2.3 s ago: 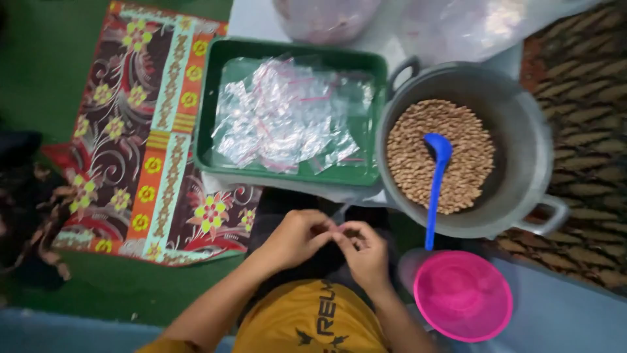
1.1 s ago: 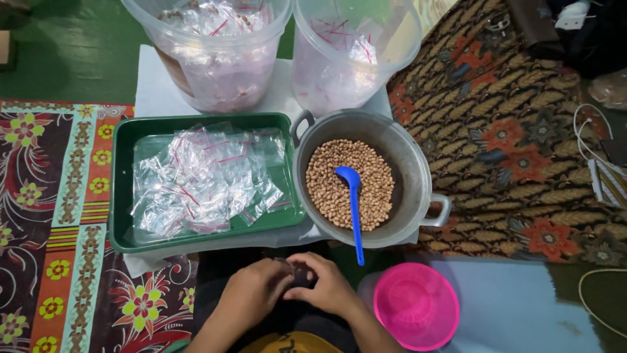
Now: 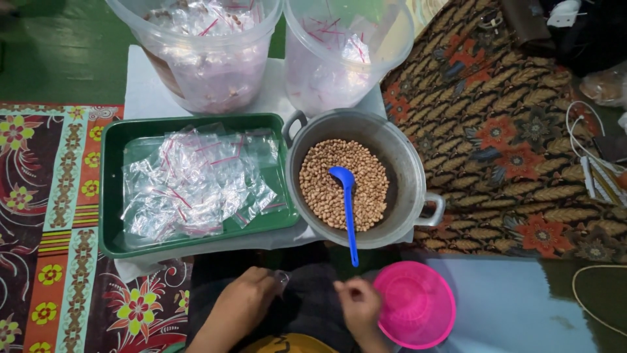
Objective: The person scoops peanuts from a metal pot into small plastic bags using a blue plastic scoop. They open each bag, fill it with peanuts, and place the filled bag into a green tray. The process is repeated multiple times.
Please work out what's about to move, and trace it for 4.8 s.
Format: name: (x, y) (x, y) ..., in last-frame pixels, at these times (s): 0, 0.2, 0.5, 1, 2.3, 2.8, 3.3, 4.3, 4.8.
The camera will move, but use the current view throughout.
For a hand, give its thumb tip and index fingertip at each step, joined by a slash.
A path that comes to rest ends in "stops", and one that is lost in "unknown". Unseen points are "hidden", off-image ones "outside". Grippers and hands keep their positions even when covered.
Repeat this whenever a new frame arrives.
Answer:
blue plastic scoop: (349, 207) (349, 207) (349, 207) (356, 191) (376, 187) (354, 186) (431, 250) (365, 267) (369, 280)
small clear zip bag: (279, 281) (291, 278) (303, 286) (307, 273) (312, 181) (319, 172) (320, 188) (330, 247) hidden
left hand: (275, 290)/(277, 285) (289, 285)/(294, 276) (304, 293)/(306, 292) (296, 282)/(299, 275) (306, 185)/(305, 181) (314, 180)/(305, 166) (321, 183)/(315, 186) (333, 260)/(331, 256) (240, 73)/(239, 74)
right hand: (338, 284)/(344, 292) (354, 297)/(387, 289) (351, 271)/(367, 257) (368, 228)/(370, 217) (417, 216)/(404, 204) (391, 243)/(383, 226) (520, 330)/(485, 290) (340, 257)/(341, 260) (342, 262)/(345, 256)

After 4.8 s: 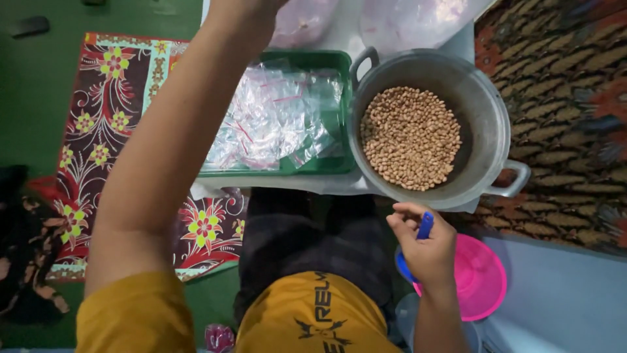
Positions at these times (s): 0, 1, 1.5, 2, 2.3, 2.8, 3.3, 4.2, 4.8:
blue plastic scoop: (417, 240) (396, 238) (358, 229) (367, 231) (374, 232) (475, 198) (432, 137) (468, 142) (460, 142)
small clear zip bag: hidden (272, 91) (335, 201) (340, 214) (343, 222) (320, 200) (318, 202) (385, 130) (393, 121)
left hand: outside (277, 96)/(278, 88) (333, 222)/(331, 218) (331, 218)/(331, 222) (338, 252)/(344, 231) (321, 211)/(321, 207) (317, 210)/(316, 207) (376, 134)/(371, 139) (391, 126)/(391, 101)
right hand: (393, 216)/(397, 210) (367, 236)/(366, 231) (326, 227)/(335, 226) (346, 227)/(349, 230) (356, 235)/(360, 238) (597, 225)/(555, 208) (455, 161)/(447, 150) (499, 179)/(493, 165) (492, 200)/(489, 180)

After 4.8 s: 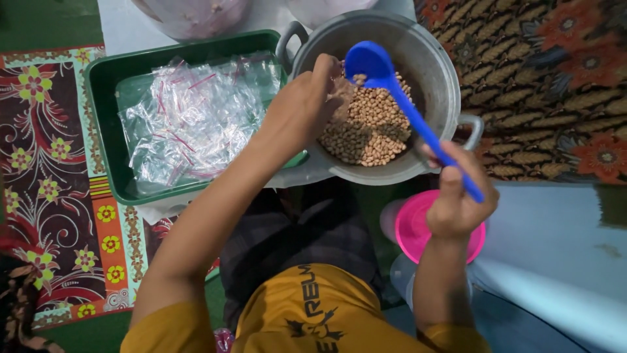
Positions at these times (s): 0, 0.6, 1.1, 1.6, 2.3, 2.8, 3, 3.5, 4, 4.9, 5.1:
blue plastic scoop: (409, 111) (475, 242) (387, 213) (384, 213) (401, 213) (391, 211) (389, 212) (355, 221) (361, 219) (345, 218) (345, 217)
small clear zip bag: (340, 98) (346, 150) (348, 181) (352, 182) hidden hidden hidden hidden hidden hidden hidden
small clear zip bag: (261, 139) (261, 139) (261, 139) (261, 139) (261, 139) (257, 138) (240, 116) (279, 189) (316, 206) (320, 197) (296, 197)
left hand: (339, 103)/(333, 77) (349, 150)/(337, 144) (345, 200)/(344, 193) (344, 205)/(341, 204) outside (256, 148)/(256, 134) (249, 109)/(247, 104) (284, 173)/(293, 175) (310, 219)/(308, 209) (310, 218)/(312, 218) (314, 221)/(308, 222)
right hand: (450, 168)/(445, 144) (544, 250)/(498, 235) (359, 195)/(361, 194) (352, 204)/(354, 204) (375, 193)/(376, 189) (361, 196)/(364, 192) (356, 202)/(358, 196) (321, 221)/(333, 177) (331, 208)/(337, 205) (309, 219)/(319, 216) (310, 218)/(313, 212)

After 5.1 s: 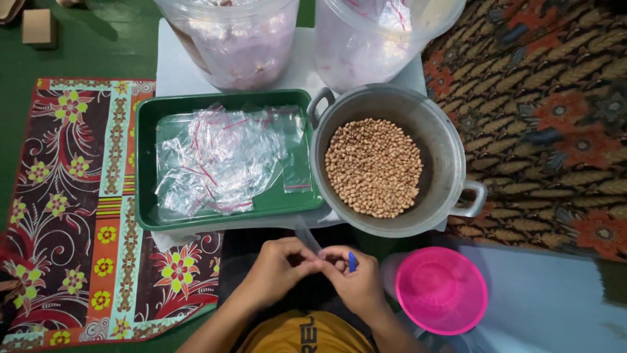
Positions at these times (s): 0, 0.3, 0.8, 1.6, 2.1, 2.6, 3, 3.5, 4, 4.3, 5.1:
blue plastic scoop: (352, 263) (345, 264) (356, 263) (342, 260) (363, 277) (450, 249) (397, 178) (400, 179) (421, 174) stops
small clear zip bag: (307, 238) (315, 248) (319, 240) (322, 256) (323, 281) (297, 242) (293, 232) (305, 183) (348, 169) (354, 170) (348, 168)
left hand: (321, 263)/(315, 264) (319, 255)/(317, 263) (326, 257)/(324, 261) (311, 259)/(303, 262) (315, 303)/(319, 293) (294, 254)/(290, 245) (278, 244)/(284, 234) (296, 192)/(301, 186) (337, 172)/(337, 172) (345, 179)/(341, 177) (340, 171)/(345, 161)
right hand: (318, 261)/(321, 255) (326, 257)/(326, 258) (324, 253)/(328, 253) (330, 258)/(332, 261) (336, 287)/(346, 287) (539, 265)/(486, 248) (411, 197)/(407, 183) (426, 199)/(418, 187) (449, 205)/(443, 191) (454, 207)/(447, 192) (461, 216)/(453, 198)

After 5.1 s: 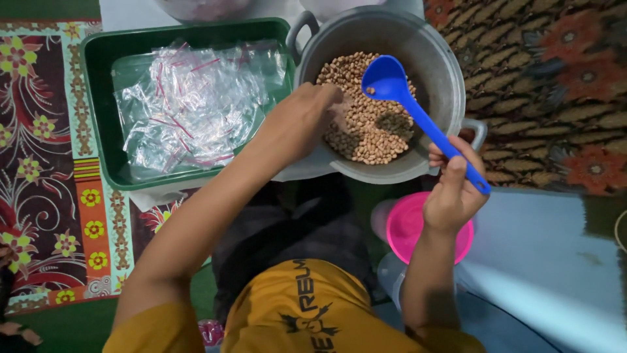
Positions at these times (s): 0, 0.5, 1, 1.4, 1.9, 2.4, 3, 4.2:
blue plastic scoop: (421, 118) (398, 116) (405, 113) (412, 113) (408, 124) (403, 229) (341, 221) (341, 210)
small clear zip bag: (338, 111) (337, 105) (334, 108) (337, 106) (340, 104) (350, 179) (305, 213) hidden
left hand: (330, 115)/(334, 103) (325, 111)/(330, 94) (324, 117)/(331, 101) (327, 115)/(330, 100) (335, 113)/(332, 96) (349, 196)/(345, 182) (305, 220)/(308, 215) (240, 99)/(248, 100)
right hand: (460, 158)/(453, 139) (412, 150)/(411, 133) (436, 147)/(435, 131) (447, 155)/(446, 136) (434, 185)/(438, 160) (369, 219)/(382, 190) (310, 219)/(309, 216) (316, 216)/(313, 205)

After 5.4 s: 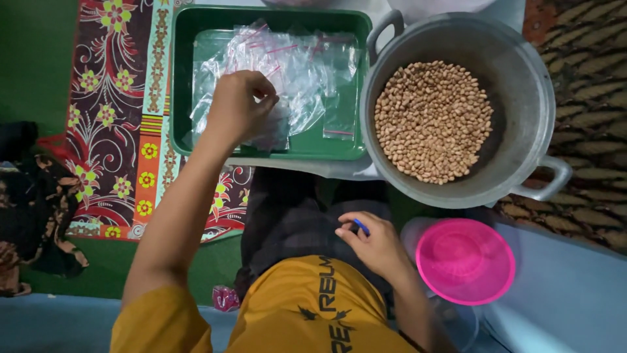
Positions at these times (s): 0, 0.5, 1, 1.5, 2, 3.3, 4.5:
blue plastic scoop: (361, 227) (363, 224) (374, 236) (381, 227) (363, 218) (422, 254) (496, 147)
small clear zip bag: (266, 106) (263, 118) (330, 219) (342, 197) (341, 207) (351, 233) (396, 123)
left hand: (273, 98)/(274, 96) (274, 114)/(276, 106) (343, 230)/(343, 204) (321, 189)/(330, 185) (338, 206)/(341, 203) (348, 243)/(341, 238) (391, 131)/(381, 124)
right hand: (341, 231)/(339, 219) (339, 229)/(339, 210) (345, 223)/(347, 218) (359, 202)/(363, 197) (335, 213)/(340, 207) (403, 242)/(387, 237) (531, 190)/(526, 173)

